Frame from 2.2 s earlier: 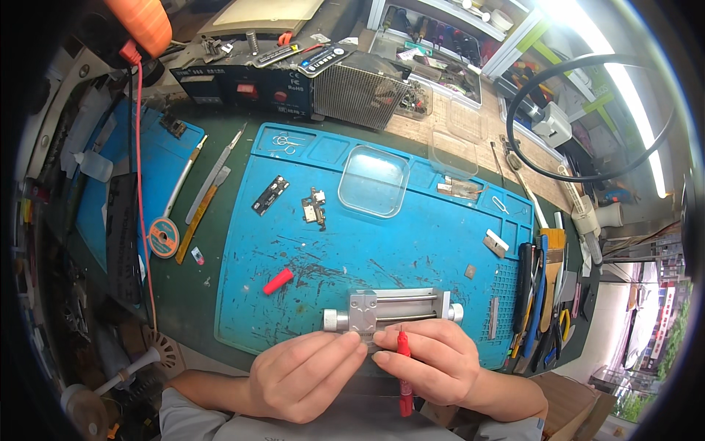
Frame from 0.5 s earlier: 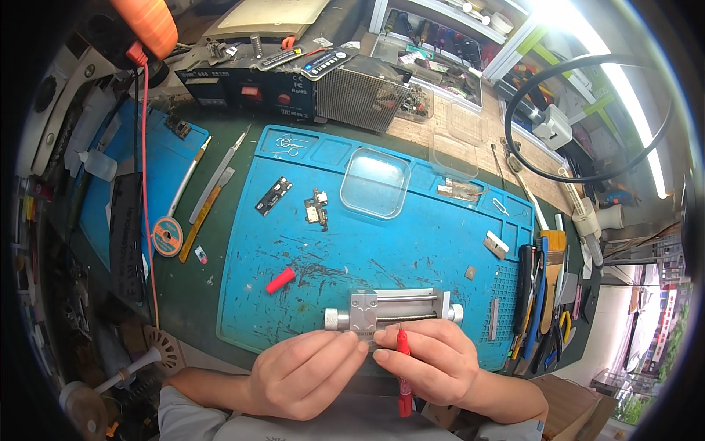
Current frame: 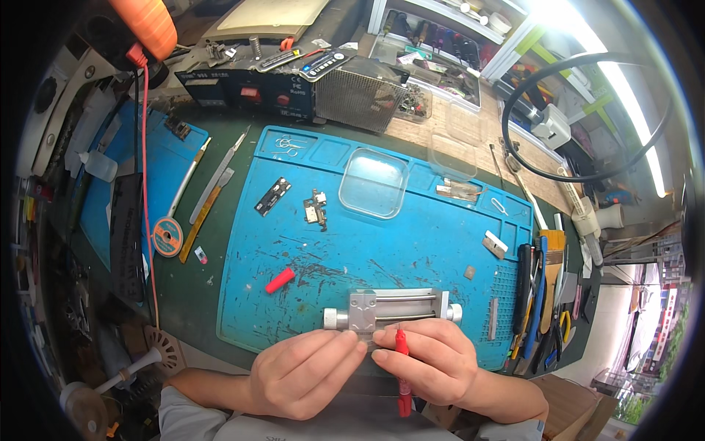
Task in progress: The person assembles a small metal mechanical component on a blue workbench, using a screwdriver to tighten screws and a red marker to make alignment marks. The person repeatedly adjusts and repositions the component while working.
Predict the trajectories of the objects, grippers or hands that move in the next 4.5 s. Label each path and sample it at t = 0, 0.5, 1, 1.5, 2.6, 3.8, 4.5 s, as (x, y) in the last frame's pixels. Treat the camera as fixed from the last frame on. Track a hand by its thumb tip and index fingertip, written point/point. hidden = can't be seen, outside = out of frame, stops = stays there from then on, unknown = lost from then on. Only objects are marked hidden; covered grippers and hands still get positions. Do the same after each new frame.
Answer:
red marker pen: (403, 373) (496, 296) (476, 324) (415, 324) (415, 335) stops
small gray square chip: (469, 271) (470, 271) (416, 318) (367, 319) (361, 323) stops
double-edge razor blade: (368, 340) (361, 336) (298, 327) hidden hidden hidden hidden
left hand: (339, 356)/(356, 345) (334, 356)/(349, 345) (280, 344)/(289, 339) (313, 349)/(324, 338) (329, 349)/(349, 329) (326, 342)/(346, 328) (327, 342)/(345, 328)
right hand: (388, 361)/(375, 350) (473, 278)/(484, 262) (425, 315)/(432, 284) (374, 318)/(374, 280) (376, 330)/(367, 300) (373, 328)/(367, 304) (380, 325)/(372, 302)

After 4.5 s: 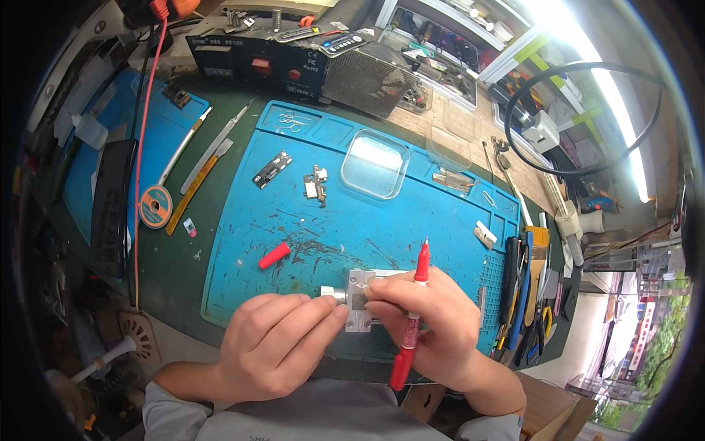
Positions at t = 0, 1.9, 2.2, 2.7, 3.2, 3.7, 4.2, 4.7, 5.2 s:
red marker pen: (413, 318) hidden (411, 331) (468, 337) (449, 339) stops
left hand: (316, 327)/(338, 310) (313, 325)/(338, 306) (306, 320)/(328, 303) (299, 327)/(316, 306) (331, 333)/(352, 302) stops

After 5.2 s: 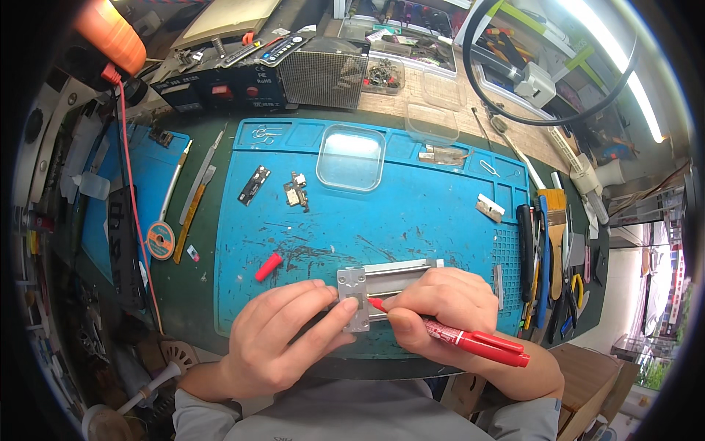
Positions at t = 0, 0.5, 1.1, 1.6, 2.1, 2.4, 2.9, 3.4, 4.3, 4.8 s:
red marker pen: (448, 334) (453, 333) (447, 332) (447, 332) (447, 333) (447, 334) (449, 336) (449, 338) (456, 304) (444, 308)
small gray square chip: (358, 301) (358, 301) (358, 301) (358, 301) (358, 301) (358, 301) (358, 301) (358, 301) (357, 301) (347, 311)
right hand: (374, 316)/(389, 305) (372, 313)/(392, 310) (372, 310)/(390, 304) (369, 310)/(389, 304) (369, 312)/(386, 306) (369, 310)/(385, 305) (371, 311)/(389, 310) (370, 313)/(390, 312) (385, 301)/(399, 262) (375, 296)/(390, 264)

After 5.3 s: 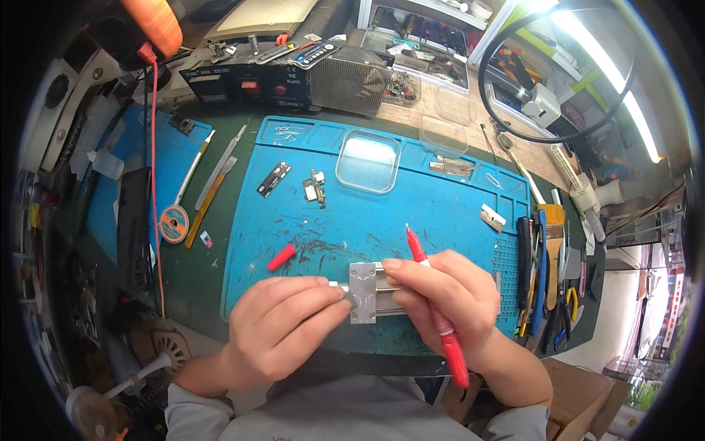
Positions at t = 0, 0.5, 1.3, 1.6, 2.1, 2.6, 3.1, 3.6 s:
red marker pen: (437, 309) (463, 310) (394, 356) (442, 274) (429, 291) (430, 299) stops
small silver metal vise: (388, 291) (392, 294) (383, 303) (383, 291) (383, 295) (376, 298) (385, 300) (372, 298)
small gray square chip: (350, 300) (353, 276) (358, 236) (377, 259) (403, 293) (396, 301) stops
left hand: (328, 317)/(343, 301) (289, 303)/(291, 297) (345, 234)/(352, 232) (368, 281)/(373, 276) (368, 307)/(397, 292) (376, 318)/(390, 295) (384, 310)/(398, 292) (379, 335)/(393, 306)
right hand: (378, 300)/(389, 261) (424, 335)/(442, 289) (365, 339)/(388, 326) (411, 310)/(422, 260) (394, 322)/(413, 271) (399, 329)/(415, 279) (400, 327)/(417, 283) (404, 327)/(417, 285)

